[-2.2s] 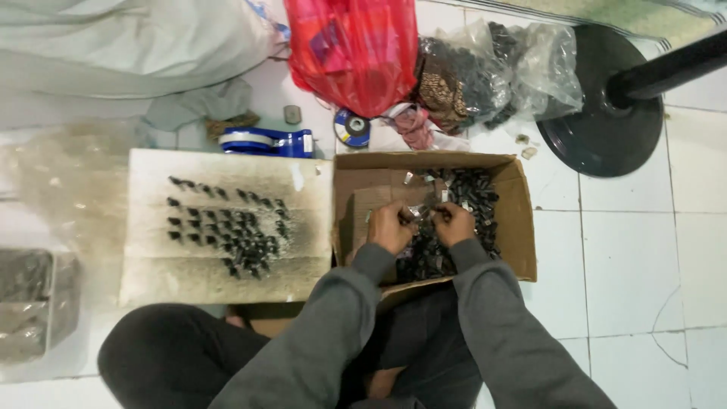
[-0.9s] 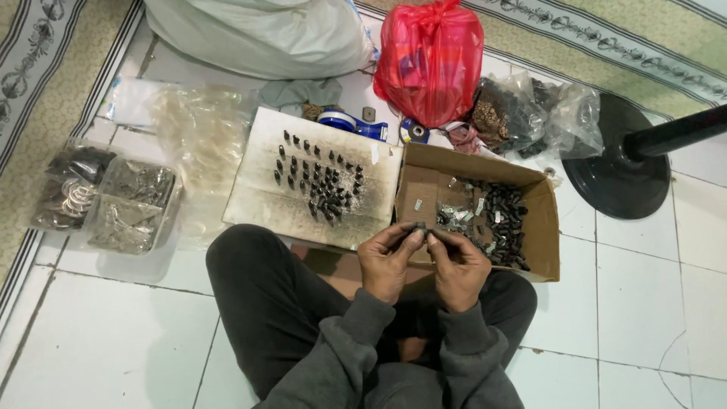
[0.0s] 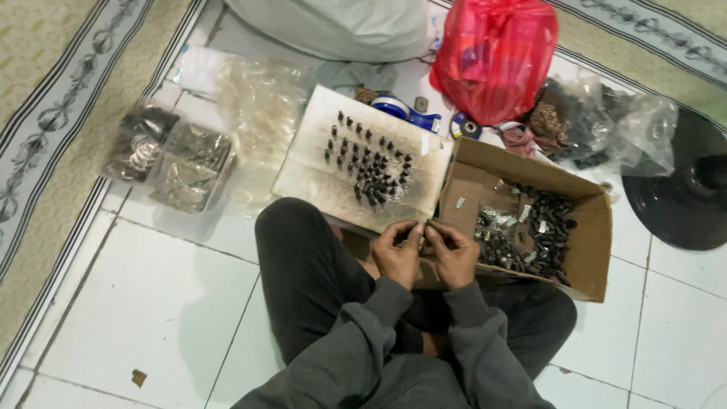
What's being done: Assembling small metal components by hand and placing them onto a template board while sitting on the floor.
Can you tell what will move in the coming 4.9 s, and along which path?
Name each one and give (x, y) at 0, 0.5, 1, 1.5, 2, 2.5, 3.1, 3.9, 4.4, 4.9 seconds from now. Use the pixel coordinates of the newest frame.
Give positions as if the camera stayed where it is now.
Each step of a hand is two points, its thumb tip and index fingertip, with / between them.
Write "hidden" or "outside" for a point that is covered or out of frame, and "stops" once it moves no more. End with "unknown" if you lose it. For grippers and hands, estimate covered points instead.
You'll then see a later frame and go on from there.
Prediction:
small black metal component: (425, 226) (388, 214) hidden hidden hidden hidden hidden hidden hidden hidden
small black metal component: hidden hidden hidden hidden (516, 197) (519, 204) (522, 211) (495, 209) (482, 210) (470, 220)
left hand: (418, 227)/(414, 222) (385, 227)/(384, 221) (397, 228)/(391, 223) (470, 214)/(469, 208) (485, 207)/(483, 196) (527, 186)/(529, 186) (521, 195)/(513, 200) (488, 210)/(490, 203) (468, 215)/(464, 203) (464, 224)/(463, 215)
right hand: (428, 231)/(432, 226) (397, 216)/(402, 197) (403, 226)/(410, 206) (523, 226)/(528, 223) (510, 197)/(516, 193) (509, 223)/(510, 227) (514, 215)/(520, 218) (498, 215)/(504, 212) (481, 218)/(490, 211) (473, 226)/(478, 221)

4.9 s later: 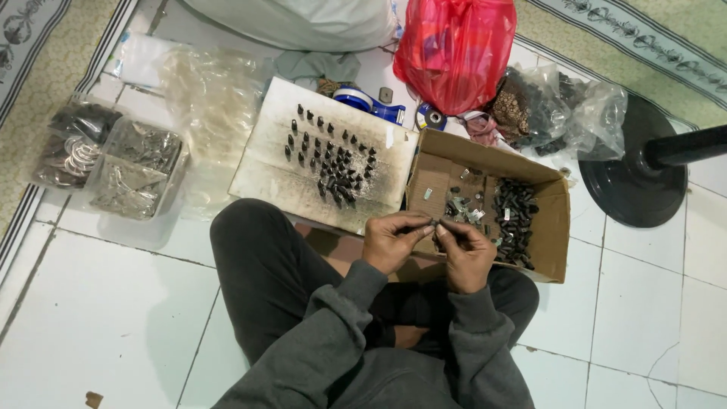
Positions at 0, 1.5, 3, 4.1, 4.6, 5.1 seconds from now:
small black metal component: (436, 224) (371, 197) hidden hidden hidden hidden
small black metal component: hidden hidden hidden (485, 205) (474, 207) (458, 217)
left hand: (430, 229)/(428, 220) (373, 226)/(378, 211) (449, 220)/(441, 209) (452, 211)/(454, 206) (473, 202)/(463, 200) (438, 214)/(434, 206)
right hand: (440, 229)/(445, 223) (375, 199)/(387, 181) (459, 218)/(456, 213) (477, 205)/(481, 197) (467, 212)/(473, 207) (457, 220)/(465, 215)

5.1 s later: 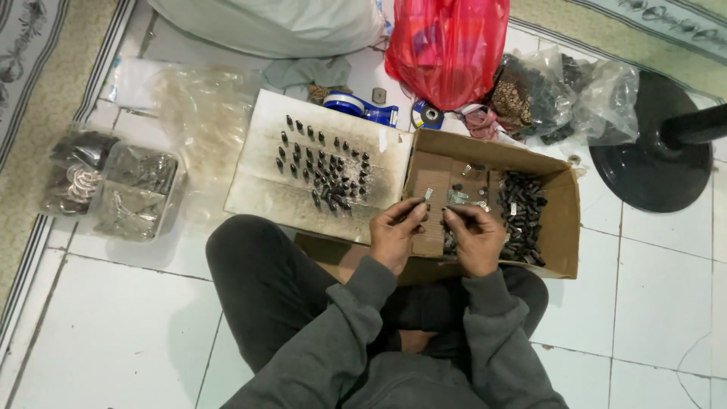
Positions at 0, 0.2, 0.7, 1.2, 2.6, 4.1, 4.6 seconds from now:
small black metal component: (445, 210) (428, 212) (409, 223) (413, 220) (358, 221) hidden hidden
left hand: (424, 209)/(420, 201) (414, 217)/(408, 207) (404, 228)/(398, 217) (407, 225)/(404, 214) (357, 235)/(357, 229) (459, 196)/(454, 194) (464, 194)/(462, 195)
right hand: (444, 214)/(452, 208) (432, 217)/(438, 209) (415, 227)/(419, 221) (417, 226)/(419, 217) (366, 224)/(363, 212) (456, 206)/(457, 197) (473, 199)/(475, 193)

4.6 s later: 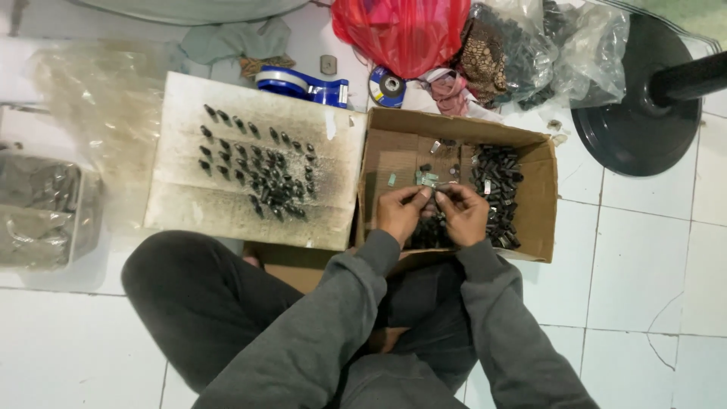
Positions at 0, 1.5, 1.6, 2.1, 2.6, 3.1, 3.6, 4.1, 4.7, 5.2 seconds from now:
small black metal component: (434, 191) (316, 238) hidden hidden hidden hidden hidden hidden hidden hidden
small dark metal sleeve: hidden hidden hidden hidden (434, 184) (416, 197) (359, 201) (339, 169) (360, 172) (336, 158)
left hand: (427, 191)/(426, 190) (321, 260)/(314, 239) (335, 261)/(331, 245) (415, 231)/(411, 219) (415, 217)/(408, 211) (390, 219)/(391, 211) (340, 226)/(343, 211) (332, 229)/(324, 205) (341, 233)/(333, 212) (412, 236)/(407, 232)
right hand: (437, 195)/(439, 188) (323, 244)/(325, 210) (338, 242)/(338, 214) (452, 197)/(455, 190) (429, 188)/(437, 182) (414, 208)/(419, 200) (351, 216)/(356, 207) (328, 180)/(327, 174) (344, 198)/(345, 179) (453, 221)/(452, 210)

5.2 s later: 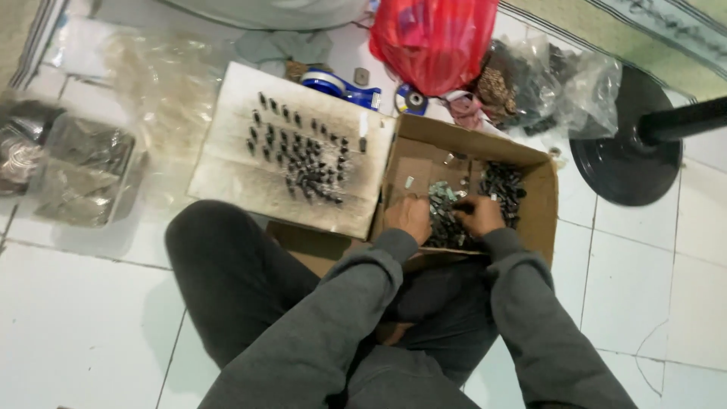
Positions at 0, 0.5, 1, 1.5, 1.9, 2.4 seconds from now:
small black metal component: hidden hidden hidden (492, 206) (455, 206) (458, 186)
left hand: (424, 219)/(420, 215) (426, 206)/(426, 210) (428, 228)/(428, 231) (431, 230)/(433, 229) (449, 218)/(446, 196) (431, 187)/(423, 184)
right hand: (459, 215)/(458, 206) (441, 225)/(438, 214) (451, 227)/(455, 222) (485, 217)/(498, 195) (457, 211)/(457, 200) (456, 191)/(458, 186)

